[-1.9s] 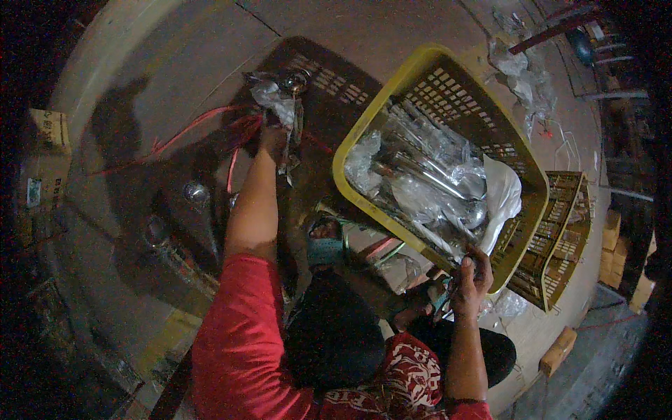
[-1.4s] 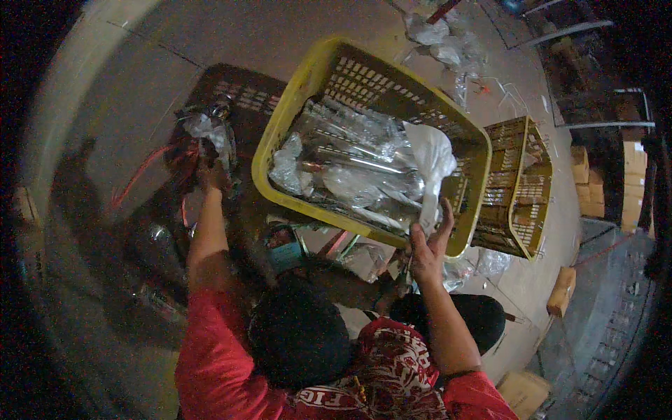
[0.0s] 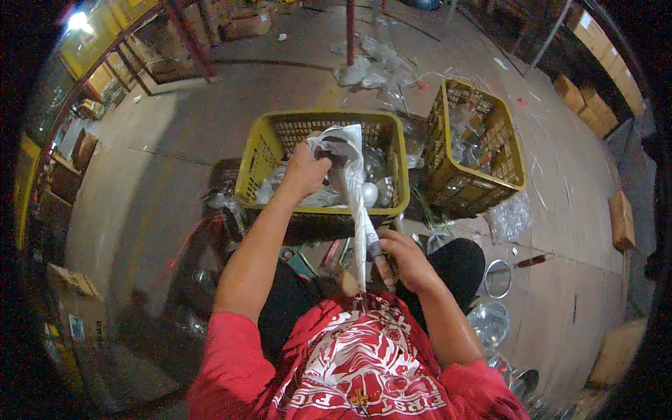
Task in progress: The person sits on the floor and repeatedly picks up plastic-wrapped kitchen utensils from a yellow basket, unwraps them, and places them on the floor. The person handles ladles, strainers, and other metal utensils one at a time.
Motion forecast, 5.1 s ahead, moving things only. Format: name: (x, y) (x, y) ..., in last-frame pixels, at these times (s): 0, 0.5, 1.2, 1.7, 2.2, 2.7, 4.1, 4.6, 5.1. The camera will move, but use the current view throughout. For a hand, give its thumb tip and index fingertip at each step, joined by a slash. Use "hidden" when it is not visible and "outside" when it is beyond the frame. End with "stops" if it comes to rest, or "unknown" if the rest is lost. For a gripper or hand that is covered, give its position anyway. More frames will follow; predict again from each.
strainer in white wrapping: (356, 189) (365, 207) (368, 204) (377, 197) (368, 197) (364, 191) (530, 162) (461, 281) (459, 274)
left hand: (327, 157)/(330, 143) (346, 167)/(344, 158) (356, 167)/(356, 151) (349, 165)/(355, 143) (358, 158)/(351, 142) (350, 148)/(346, 135) (334, 193)/(328, 173) (325, 207)/(321, 190) (318, 204)/(313, 191)
right hand: (378, 235)/(366, 233) (378, 235)/(365, 244) (374, 235)/(369, 237) (379, 233)/(382, 225) (377, 239)/(377, 244) (391, 243)/(388, 254) (517, 196)/(507, 202) (449, 297)/(449, 301) (437, 305)/(444, 305)

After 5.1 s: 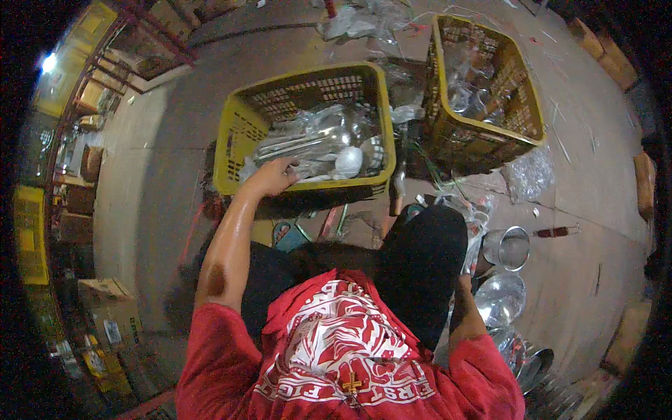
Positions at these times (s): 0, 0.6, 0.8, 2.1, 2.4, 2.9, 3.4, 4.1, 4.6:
strainer in white wrapping: (475, 236) (459, 208) stops
steel ladle in clear plastic: hidden (301, 142) (301, 142) (304, 140) (287, 74) (273, 67) (125, 97) (204, 284) (227, 292)
left hand: (296, 178)/(293, 164) (261, 161)/(260, 156) (271, 153)/(271, 150) (315, 159)/(318, 153) (293, 90)/(295, 92) (323, 105)/(318, 110) (182, 107)/(194, 106) (222, 296)/(224, 301) (250, 294)/(248, 300)
right hand: (451, 270)/(459, 270) (403, 153)/(411, 137) (334, 210)/(337, 182) (327, 216)/(328, 188) (314, 192)/(333, 174) (321, 138)/(323, 130) (302, 161)/(296, 133) (337, 175)/(337, 155) (338, 169)/(333, 152)

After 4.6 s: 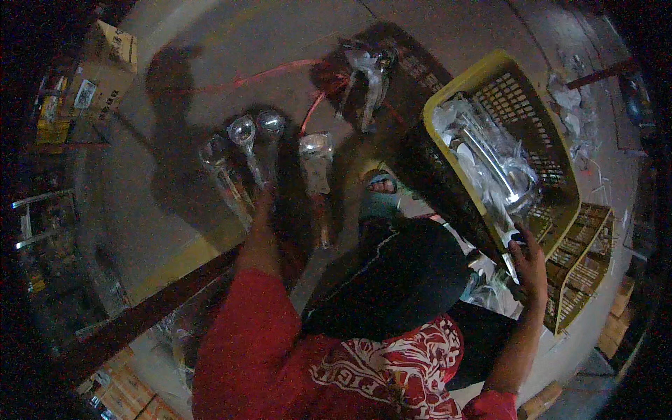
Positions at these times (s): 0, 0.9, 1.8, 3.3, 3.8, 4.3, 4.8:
steel ladle in clear plastic: (253, 160) (258, 167) (280, 148) (277, 134) stops
second strainer in white wrapping: (496, 225) (496, 225) (496, 225) (496, 225) (496, 225) (496, 225) (530, 211)
left hand: (273, 180)/(261, 180) (275, 188)/(259, 189) (287, 186)/(273, 186) (464, 112)/(464, 88) (456, 141)/(472, 131) (476, 185)/(482, 178) (504, 206)/(506, 195)
right hand: (513, 244)/(519, 224) (510, 243)/(515, 225) (506, 245)/(513, 228) (507, 273)/(507, 268) (455, 290)/(459, 281) (449, 288)/(453, 276) (447, 283)/(452, 269)

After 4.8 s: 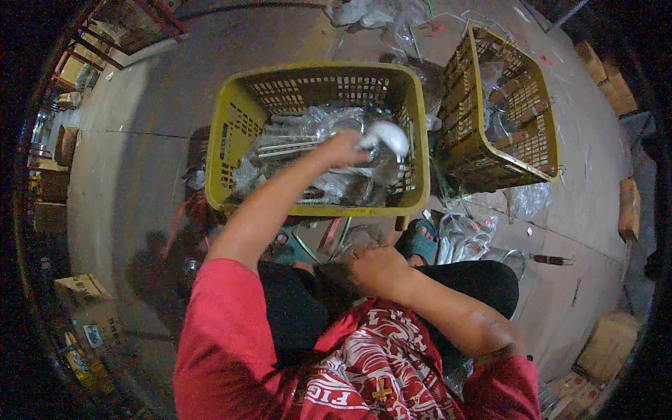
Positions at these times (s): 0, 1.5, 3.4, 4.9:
second strainer in white wrapping: (365, 145) (305, 159) (465, 240) hidden
small steel ladle in clear plastic: hidden hidden (304, 147) (194, 201)
left hand: (363, 160)/(358, 149) (291, 91)/(326, 83) (271, 153)/(264, 139) (223, 152)/(225, 120)
right hand: (357, 278)/(354, 262) (345, 186)/(329, 189) (454, 282)/(454, 282) (339, 176)/(344, 139)

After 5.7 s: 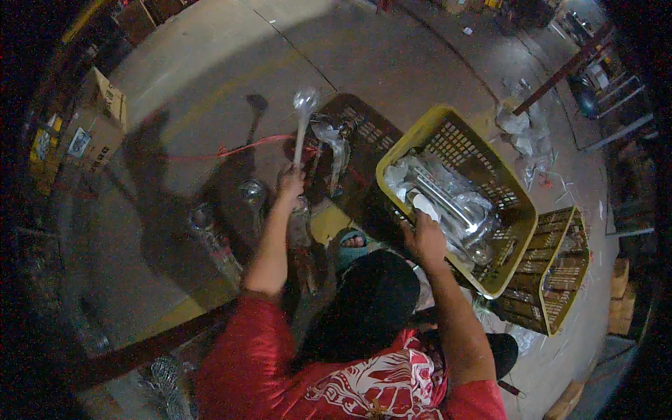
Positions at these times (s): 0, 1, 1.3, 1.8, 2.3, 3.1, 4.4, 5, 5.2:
small steel ladle in clear plastic: (300, 136) (313, 150) (302, 153) (285, 157) stops
long steel ladle in clear plastic: hidden hidden hidden hidden hidden (500, 241) (317, 148) (354, 128) (352, 129)
left hand: (301, 167)/(303, 166) (308, 180)/(301, 175) (303, 183)/(296, 177) (292, 180)/(281, 173) (436, 158)/(438, 142) (425, 230)/(426, 226) (304, 173)/(295, 166) (305, 173)/(310, 171) (310, 177)/(312, 180)
right hand: (404, 221)/(418, 208) (403, 232)/(417, 214) (401, 234)/(417, 217) (399, 233)/(416, 214) (436, 279)/(445, 259) (415, 318)/(411, 300) (423, 299)/(426, 282) (425, 309)/(428, 297) (425, 309)/(427, 297)

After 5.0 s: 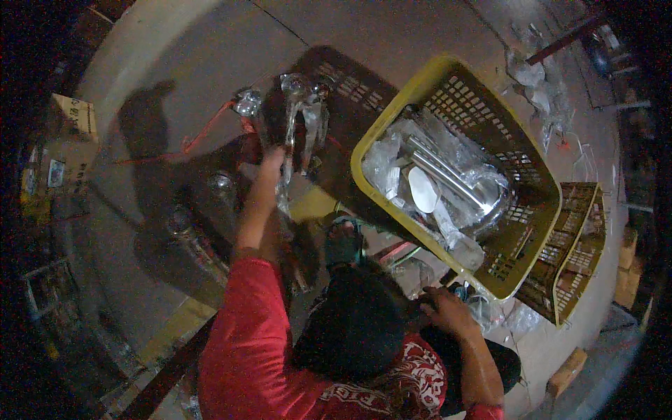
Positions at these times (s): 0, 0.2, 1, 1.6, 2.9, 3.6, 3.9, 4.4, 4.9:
long steel ladle in clear plastic: (290, 128) (294, 123) (227, 131) (182, 183) (225, 230) (226, 215) stops
left hand: (274, 155)/(282, 149) (283, 157)/(288, 158) (229, 143)/(235, 146) (223, 155)/(209, 149) (246, 237)/(245, 231) (242, 226)/(237, 224) (239, 154)/(231, 148) (434, 219)/(439, 215) (435, 212)/(442, 205)
right hand: (425, 308)/(429, 292) (425, 307)/(429, 291) (430, 302)/(431, 282) outside (473, 315)/(475, 296) (466, 322)/(468, 301) (456, 336)/(461, 314) (418, 351)/(417, 329) (423, 352)/(427, 330)

